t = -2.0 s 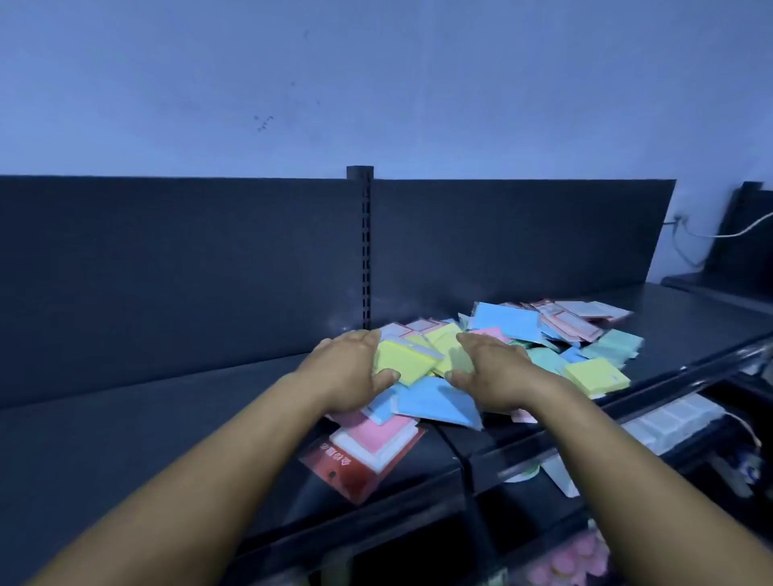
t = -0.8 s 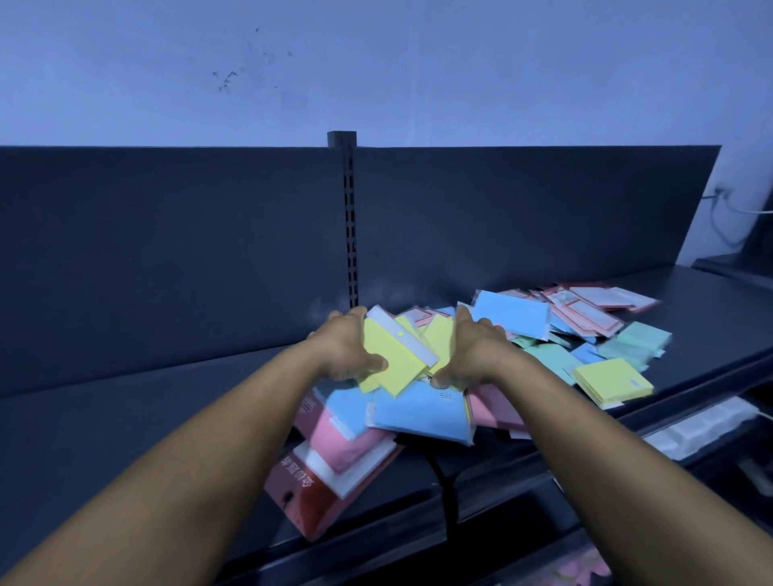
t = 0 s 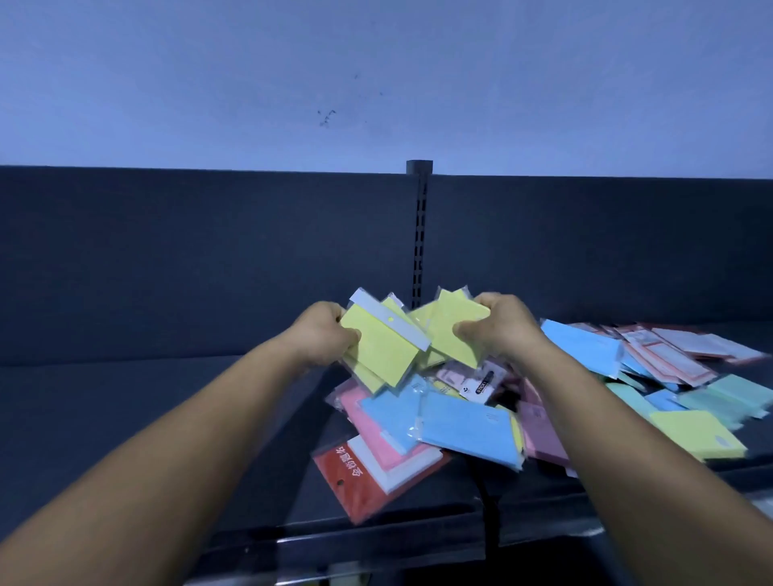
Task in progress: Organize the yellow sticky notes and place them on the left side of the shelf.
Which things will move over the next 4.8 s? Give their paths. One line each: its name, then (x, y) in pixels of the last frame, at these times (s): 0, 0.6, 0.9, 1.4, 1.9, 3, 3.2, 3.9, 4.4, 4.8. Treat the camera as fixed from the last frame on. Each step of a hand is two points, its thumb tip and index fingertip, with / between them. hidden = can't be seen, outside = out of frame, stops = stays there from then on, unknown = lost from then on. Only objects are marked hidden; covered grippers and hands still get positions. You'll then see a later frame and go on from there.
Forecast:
bunch of yellow sticky note packs: (382, 342) (86, 358) outside outside outside outside stops
bunch of yellow sticky note packs: (452, 326) (198, 328) outside outside outside hidden hidden hidden hidden hidden
left hand: (354, 332)/(354, 334) (28, 358)/(39, 356) outside outside outside outside outside (152, 423)/(183, 372) (306, 424)/(314, 380) (380, 411)/(373, 387)
right hand: (456, 327)/(462, 309) (203, 316)/(217, 308) outside/(21, 333) outside outside outside outside (162, 425)/(216, 376) (328, 444)/(363, 399) (403, 418)/(423, 412)

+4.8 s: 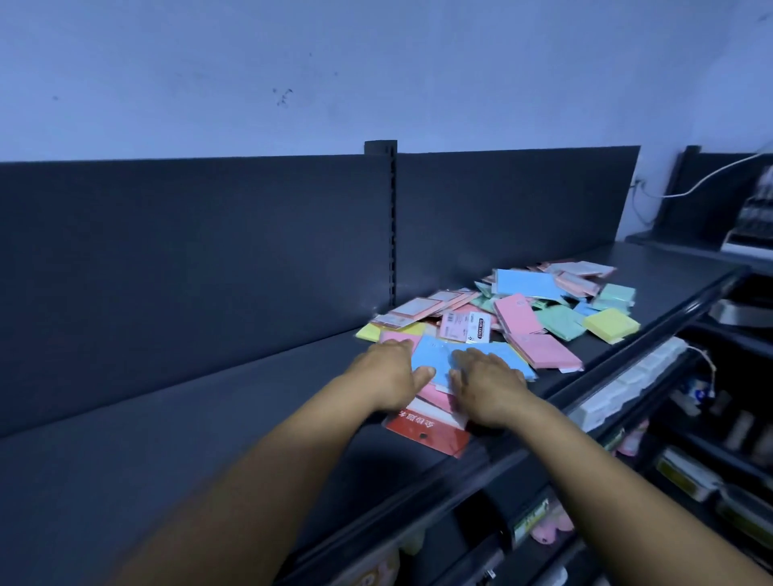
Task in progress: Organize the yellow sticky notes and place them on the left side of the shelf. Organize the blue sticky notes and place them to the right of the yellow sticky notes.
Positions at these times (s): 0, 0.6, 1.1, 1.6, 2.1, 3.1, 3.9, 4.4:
blue sticky note pack: (429, 358) (440, 355) (391, 324) (148, 402) outside outside hidden hidden
blue sticky note pack: (498, 358) (472, 360) (434, 324) (244, 375) outside outside stops
left hand: (430, 368)/(402, 354) (446, 382)/(416, 364) (383, 335)/(384, 334) (102, 398)/(113, 390) outside outside (245, 407)/(234, 360) (381, 386)/(369, 367)
right hand: (449, 368)/(453, 361) (470, 370)/(505, 342) (466, 315)/(464, 325) (284, 346)/(277, 358) (28, 427)/(21, 444) outside (276, 400)/(297, 356) (413, 385)/(423, 342)

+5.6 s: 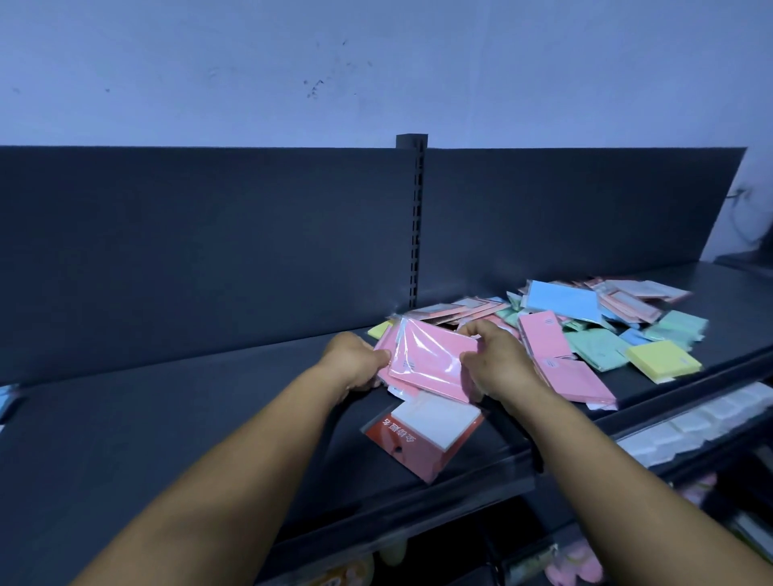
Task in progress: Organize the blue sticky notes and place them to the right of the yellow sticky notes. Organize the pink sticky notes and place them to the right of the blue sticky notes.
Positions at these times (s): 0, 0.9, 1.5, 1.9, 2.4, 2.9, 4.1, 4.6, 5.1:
bunch of pink sticky note packs: (388, 360) (139, 401) (7, 395) (24, 386) hidden hidden hidden hidden hidden
pink sticky note pack: (431, 360) (231, 401) (60, 434) (65, 407) (90, 391) (102, 388) stops
yellow sticky note pack: (465, 370) (465, 370) (465, 370) (465, 370) (465, 370) (465, 370) (465, 370) (465, 370) (455, 357)
yellow sticky note pack: (517, 388) (517, 388) (517, 388) (517, 388) (517, 388) (517, 388) (517, 388) (517, 388) (507, 373)
left hand: (386, 357)/(379, 367) (87, 389)/(110, 388) outside (17, 404)/(25, 366) (40, 381)/(58, 351) (98, 382)/(100, 335) (434, 396)/(423, 360) (475, 380)/(442, 366) (449, 356)/(431, 341)
right hand: (477, 358)/(457, 342) (271, 362)/(262, 360) (126, 391)/(121, 392) (124, 369)/(128, 366) (117, 365)/(148, 347) (131, 373)/(171, 332) (460, 398)/(471, 370) (508, 388)/(506, 374) (485, 393)/(513, 344)

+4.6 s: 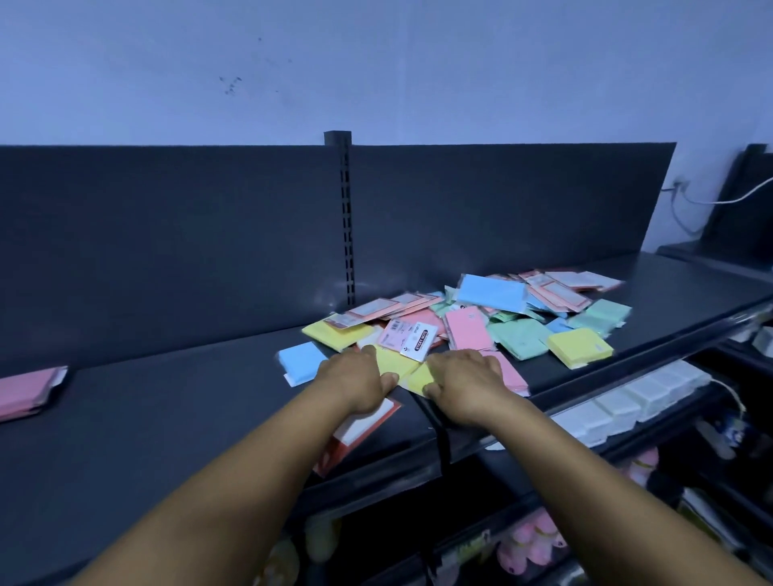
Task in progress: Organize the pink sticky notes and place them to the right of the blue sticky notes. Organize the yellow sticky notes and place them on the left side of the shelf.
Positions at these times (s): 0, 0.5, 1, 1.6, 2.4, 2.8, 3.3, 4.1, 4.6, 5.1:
yellow sticky note pack: (393, 362) (380, 351) (334, 341) (304, 354) outside outside outside outside outside outside
yellow sticky note pack: (419, 379) (419, 364) (402, 369) (356, 384) outside outside outside outside outside outside
left hand: (395, 373)/(368, 361) (371, 351)/(356, 336) (311, 335)/(311, 329) (273, 351)/(281, 342) outside outside outside outside outside (4, 518)/(33, 439)
right hand: (425, 379)/(428, 366) (404, 385)/(437, 337) (384, 391)/(416, 331) (377, 358)/(368, 349) outside outside outside outside outside (62, 485)/(128, 423)

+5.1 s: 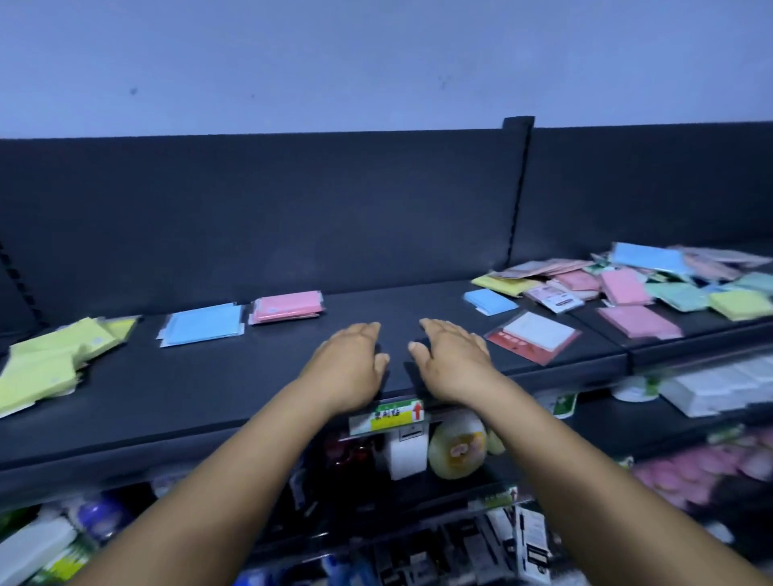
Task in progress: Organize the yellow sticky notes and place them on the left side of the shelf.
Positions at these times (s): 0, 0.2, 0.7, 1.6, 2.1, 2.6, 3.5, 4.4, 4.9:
pink sticky note pack with barcode label: (554, 296) (554, 296) (554, 296) (563, 300) (564, 295) (554, 271) (357, 320) (276, 331) (297, 337)
bunch of narrow pink sticky note packs: (633, 306) (633, 306) (633, 306) (613, 309) (602, 300) (590, 275) (383, 312) (299, 323) (283, 320)
left hand: (384, 350)/(376, 314) (450, 335)/(435, 303) (565, 311)/(544, 292) (568, 309)/(540, 279) (561, 292)/(557, 273) (544, 264)/(549, 259) (345, 315)/(348, 313) (261, 327)/(254, 330) (281, 325)/(253, 312)
right hand: (410, 337)/(423, 313) (468, 326)/(476, 304) (581, 305)/(582, 290) (612, 317)/(628, 308) (603, 295)/(629, 279) (594, 271)/(599, 252) (395, 304)/(388, 299) (314, 296)/(302, 288) (327, 309)/(324, 305)

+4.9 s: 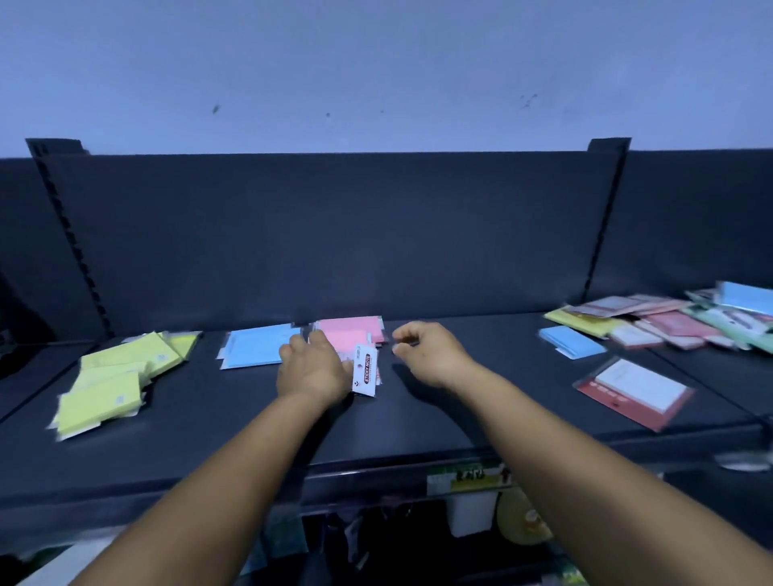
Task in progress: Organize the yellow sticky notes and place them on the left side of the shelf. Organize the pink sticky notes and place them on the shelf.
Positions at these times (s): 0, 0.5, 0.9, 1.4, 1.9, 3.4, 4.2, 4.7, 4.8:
pink sticky note pack with barcode label: (361, 369) (340, 383) stops
bunch of red-bordered white note packs: (610, 306) (610, 306) (610, 306) (610, 306) (620, 307) (589, 337) (605, 308) (526, 296) (505, 299)
red-bordered white note pack: (655, 303) (655, 303) (655, 303) (655, 303) (647, 299) (635, 338) (660, 282) (611, 269) (589, 264)
left hand: (347, 356)/(317, 339) (455, 353)/(443, 310) (568, 346)/(551, 308) (640, 328)/(618, 295) (640, 317)/(627, 297) (608, 336)/(575, 327) (644, 314)/(573, 286) (545, 303)/(538, 287) (516, 309)/(520, 290)
right hand: (399, 343)/(393, 337) (470, 351)/(474, 318) (590, 343)/(589, 310) (678, 328)/(672, 302) (652, 298)/(660, 281) (645, 349)/(654, 332) (677, 301)/(671, 292) (644, 281)/(632, 271) (613, 288)/(605, 276)

